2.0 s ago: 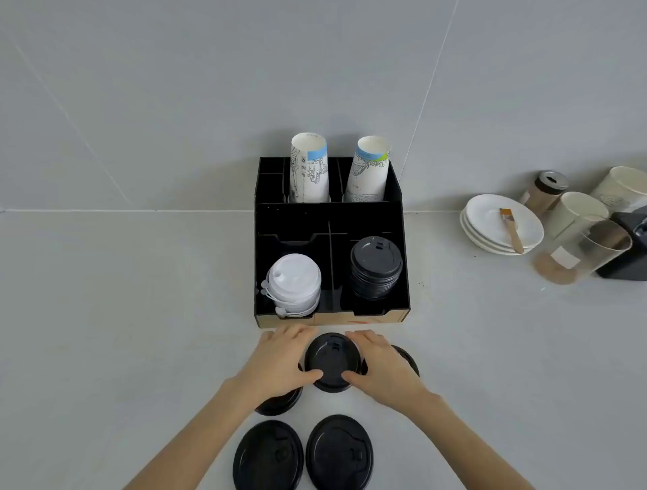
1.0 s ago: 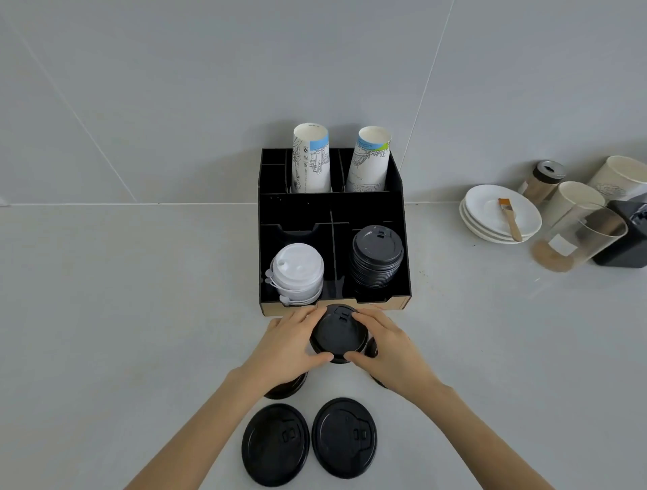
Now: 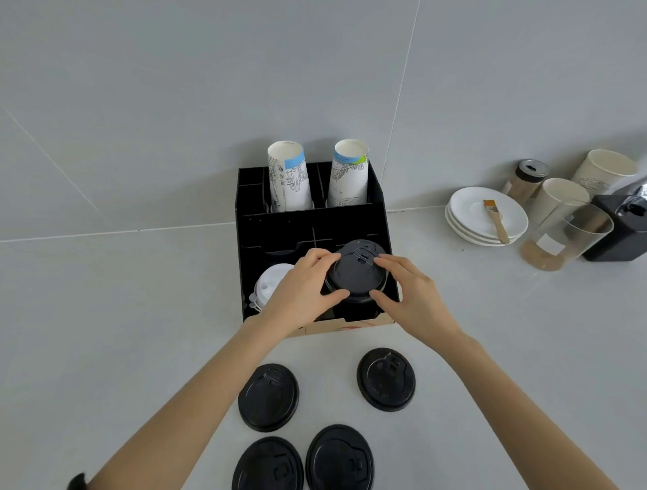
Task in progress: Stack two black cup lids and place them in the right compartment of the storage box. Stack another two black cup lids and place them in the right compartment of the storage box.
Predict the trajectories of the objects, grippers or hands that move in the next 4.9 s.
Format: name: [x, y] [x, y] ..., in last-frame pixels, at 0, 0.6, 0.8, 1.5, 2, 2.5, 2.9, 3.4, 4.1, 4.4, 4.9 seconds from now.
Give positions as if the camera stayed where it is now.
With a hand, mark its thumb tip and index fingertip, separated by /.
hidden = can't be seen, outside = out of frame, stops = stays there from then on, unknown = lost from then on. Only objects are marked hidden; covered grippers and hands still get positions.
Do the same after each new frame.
black cup lid: [357, 271] [364, 257] [364, 259] [363, 262] [362, 262] [362, 262] [362, 262] [362, 262] hidden hidden hidden
black cup lid: [385, 379] [385, 379] [385, 379] [385, 379] [385, 379] [388, 378] [387, 379] [378, 335] [368, 271] [365, 261] [364, 260]
left hand: [349, 287]/[340, 248] [361, 272]/[343, 242] [362, 275]/[344, 247] [355, 288]/[341, 256] [366, 345]/[360, 310] [380, 393]/[375, 348] [378, 396]/[374, 352] [371, 352]/[361, 307] [366, 287]/[351, 247] [364, 276]/[348, 240] [363, 275]/[347, 239]
right hand: [372, 289]/[373, 255] [375, 271]/[375, 240] [376, 273]/[376, 244] [381, 282]/[381, 251] [397, 346]/[400, 308] [395, 402]/[396, 355] [395, 399]/[395, 353] [391, 356]/[386, 308] [384, 287]/[377, 252] [378, 276]/[373, 244] [376, 276]/[372, 244]

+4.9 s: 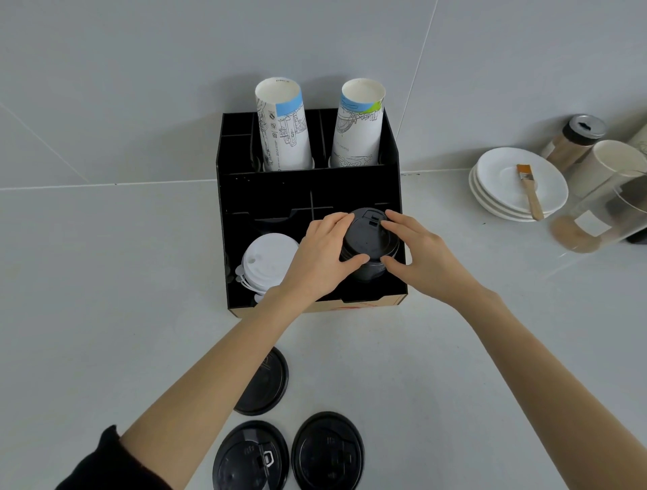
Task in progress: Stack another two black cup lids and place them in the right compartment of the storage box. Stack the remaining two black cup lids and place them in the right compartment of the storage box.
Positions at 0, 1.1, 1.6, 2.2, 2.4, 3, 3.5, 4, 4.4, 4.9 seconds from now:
black cup lid: [260, 381] [260, 381] [260, 381] [250, 381] [253, 380] [287, 337] [348, 274] [371, 235] stops
left hand: [367, 253]/[352, 208] [294, 291]/[283, 249] [244, 368]/[231, 324] [248, 403]/[234, 350] [250, 402]/[236, 349] [285, 355]/[269, 300] [345, 294]/[321, 246] [372, 258]/[344, 218] [371, 255]/[346, 218] [369, 260]/[347, 223]
right hand: [382, 255]/[381, 216] [329, 293]/[326, 249] [280, 375]/[277, 325] [267, 393]/[263, 343] [269, 392]/[266, 342] [310, 353]/[306, 302] [361, 293]/[363, 246] [385, 258]/[384, 215] [381, 255]/[384, 217] [381, 259]/[385, 221]

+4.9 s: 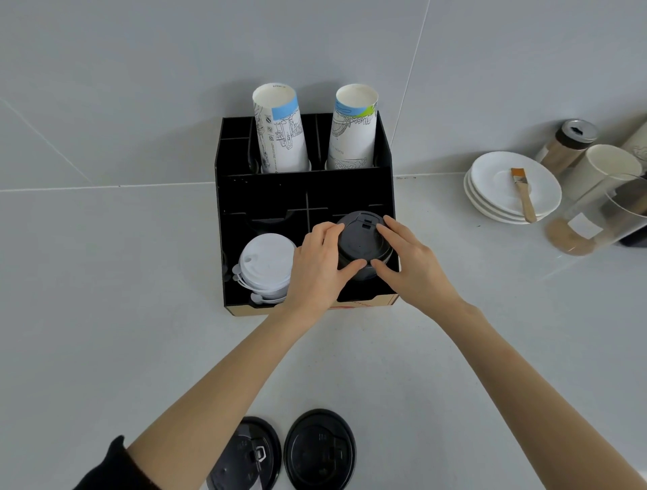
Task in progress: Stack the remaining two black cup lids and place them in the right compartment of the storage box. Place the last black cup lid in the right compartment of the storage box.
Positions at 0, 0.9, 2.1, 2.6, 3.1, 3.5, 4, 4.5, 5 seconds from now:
black cup lid: [319, 451] [319, 451] [320, 454] [327, 421] [340, 366] [353, 312] [366, 244] [363, 230] [363, 235]
left hand: [362, 260]/[341, 224] [319, 334]/[309, 290] [316, 486]/[323, 406] [332, 446]/[315, 378] [342, 389]/[320, 326] [343, 330]/[326, 279] [364, 268]/[339, 229] [362, 251]/[337, 219] [362, 257]/[338, 225]
right hand: [374, 259]/[378, 222] [362, 328]/[366, 281] [338, 478]/[340, 415] [347, 445]/[349, 394] [356, 389]/[363, 342] [374, 330]/[374, 279] [380, 267]/[380, 218] [374, 249]/[373, 206] [374, 255]/[374, 212]

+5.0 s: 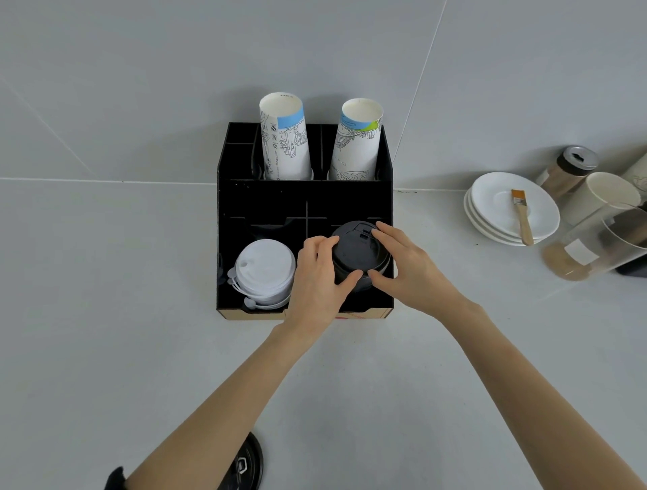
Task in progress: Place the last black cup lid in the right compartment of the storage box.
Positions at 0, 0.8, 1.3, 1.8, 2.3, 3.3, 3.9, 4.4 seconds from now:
black cup lid: [241, 468] [241, 468] [241, 468] [231, 462] [236, 459] [307, 325] [357, 252] [361, 245]
left hand: [357, 269]/[336, 236] [291, 320]/[272, 273] [229, 426]/[213, 368] outside/[209, 425] outside/[213, 427] [305, 355]/[279, 301] [353, 275]/[328, 237] [360, 266]/[333, 233]
right hand: [369, 269]/[372, 225] [320, 311]/[321, 262] [266, 421]/[269, 361] outside/[240, 431] [244, 489]/[245, 426] [322, 352]/[324, 304] [368, 273]/[370, 223] [370, 264]/[373, 219]

